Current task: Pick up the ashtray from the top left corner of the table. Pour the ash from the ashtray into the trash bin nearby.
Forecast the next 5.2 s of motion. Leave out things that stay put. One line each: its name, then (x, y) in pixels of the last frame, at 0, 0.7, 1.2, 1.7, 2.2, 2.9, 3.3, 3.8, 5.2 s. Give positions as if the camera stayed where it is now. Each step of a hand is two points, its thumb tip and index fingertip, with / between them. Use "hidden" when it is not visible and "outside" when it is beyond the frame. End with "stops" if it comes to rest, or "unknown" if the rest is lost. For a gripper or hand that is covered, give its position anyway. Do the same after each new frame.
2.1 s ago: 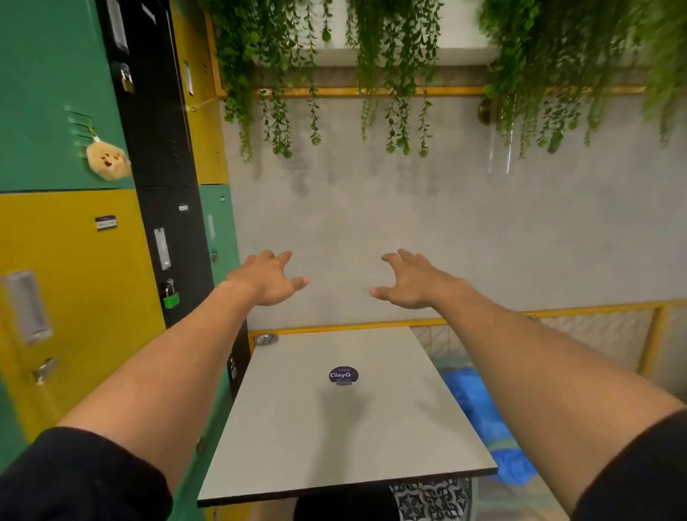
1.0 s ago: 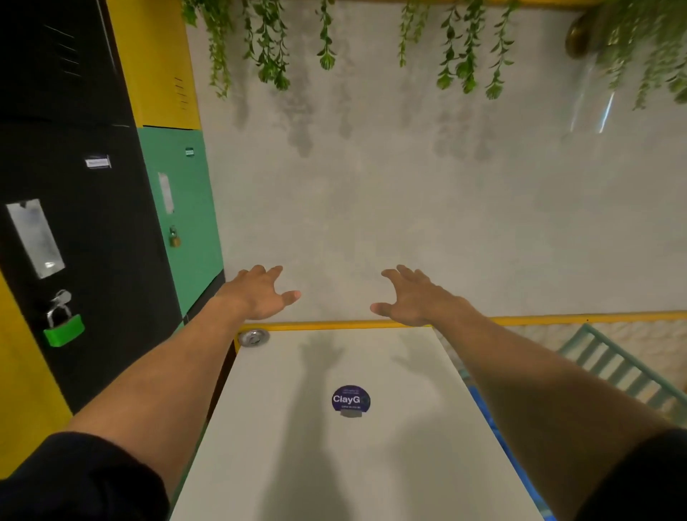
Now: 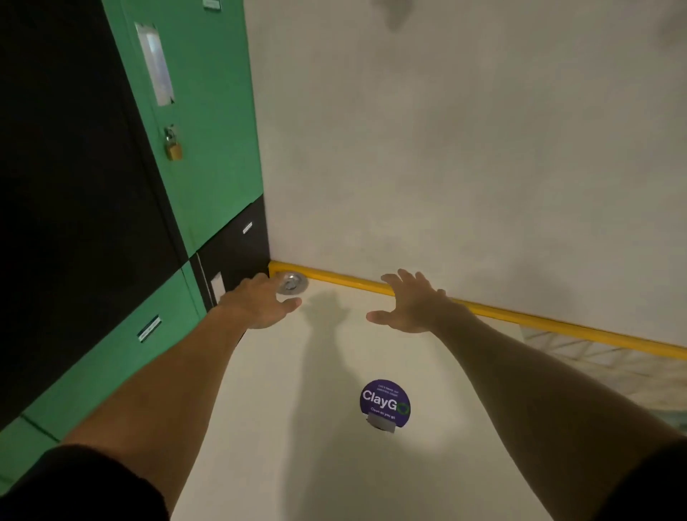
round metal ashtray: (291, 284) (291, 284) (291, 284) (290, 283) (290, 283) (318, 288) (355, 303) (421, 336) (653, 497)
left hand: (298, 299)/(282, 275) (285, 297)/(277, 287) (277, 288)/(267, 290) (277, 290)/(278, 280) (279, 289)/(278, 278) (305, 291)/(308, 278) (344, 304)/(348, 290) (412, 333)/(417, 319) (598, 465)/(584, 470)
right hand: (365, 314)/(382, 274) (313, 315)/(332, 289) (303, 318)/(321, 293) (303, 323)/(321, 294) (303, 321)/(320, 294) (339, 291)/(340, 296) (377, 312)/(374, 310) (449, 353)/(446, 350) outside

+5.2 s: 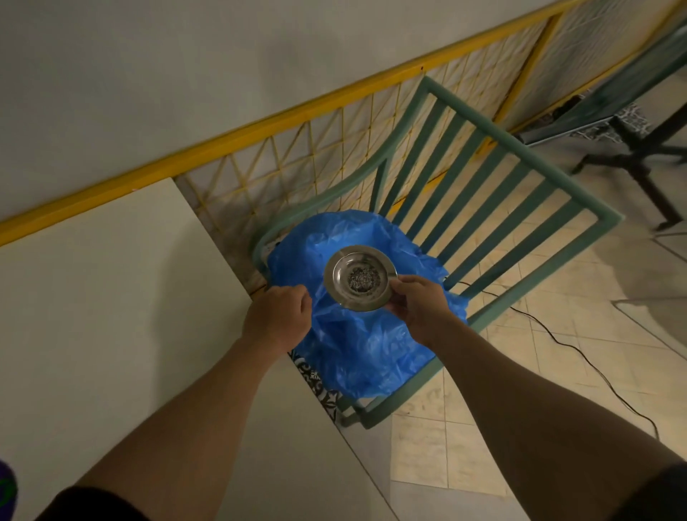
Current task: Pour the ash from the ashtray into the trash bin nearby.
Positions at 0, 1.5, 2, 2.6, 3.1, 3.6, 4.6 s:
round metal ashtray: (361, 278) (374, 252) stops
right hand: (392, 284)/(388, 283) (394, 263)/(390, 265) stops

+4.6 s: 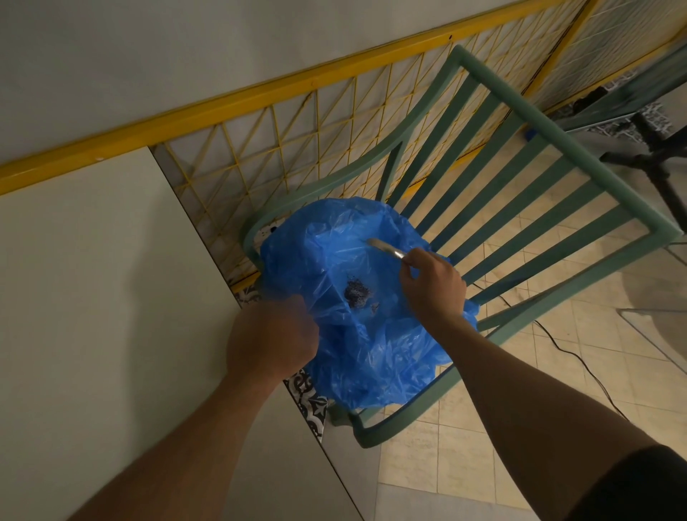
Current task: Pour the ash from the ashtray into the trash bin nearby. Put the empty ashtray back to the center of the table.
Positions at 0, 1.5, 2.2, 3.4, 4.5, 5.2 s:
round metal ashtray: (388, 248) (407, 266) (341, 321) outside outside outside
left hand: (310, 313)/(300, 314) (312, 310)/(302, 309) (257, 345)/(256, 325) outside outside outside
right hand: (408, 263)/(408, 269) (430, 282)/(434, 280) (372, 338)/(370, 338) outside outside outside

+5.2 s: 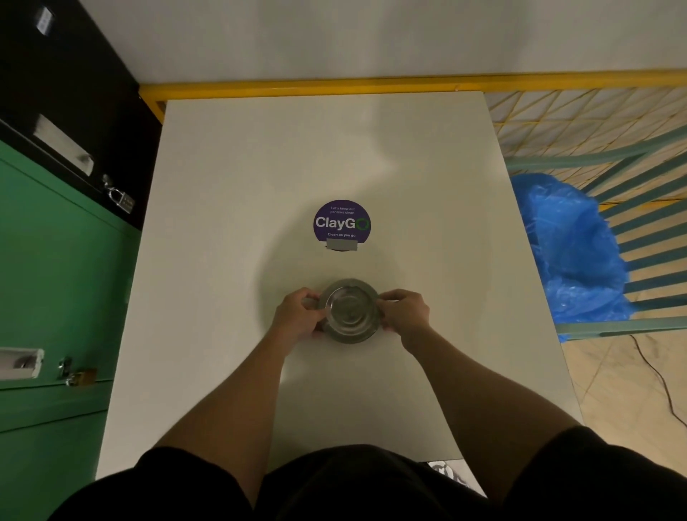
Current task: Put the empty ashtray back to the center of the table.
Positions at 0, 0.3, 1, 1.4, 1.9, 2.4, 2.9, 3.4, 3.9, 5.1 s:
round metal ashtray: (350, 310) (350, 310) (350, 310) (349, 310) (346, 287) (343, 238) (342, 222) stops
left hand: (331, 315)/(324, 302) (330, 313)/(323, 304) (321, 324)/(317, 313) (317, 315)/(314, 310) (317, 297)/(314, 291) (315, 246)/(313, 239) (317, 228)/(314, 219) (312, 220)/(310, 212) (316, 224)/(316, 214) (296, 225)/(299, 215)
right hand: (377, 303)/(376, 302) (374, 300)/(376, 299) (378, 308)/(379, 306) (378, 314)/(381, 312) (372, 286)/(376, 285) (368, 239)/(371, 234) (367, 224)/(369, 218) (370, 218)/(370, 212) (372, 220)/(370, 211) (379, 216)/(387, 197)

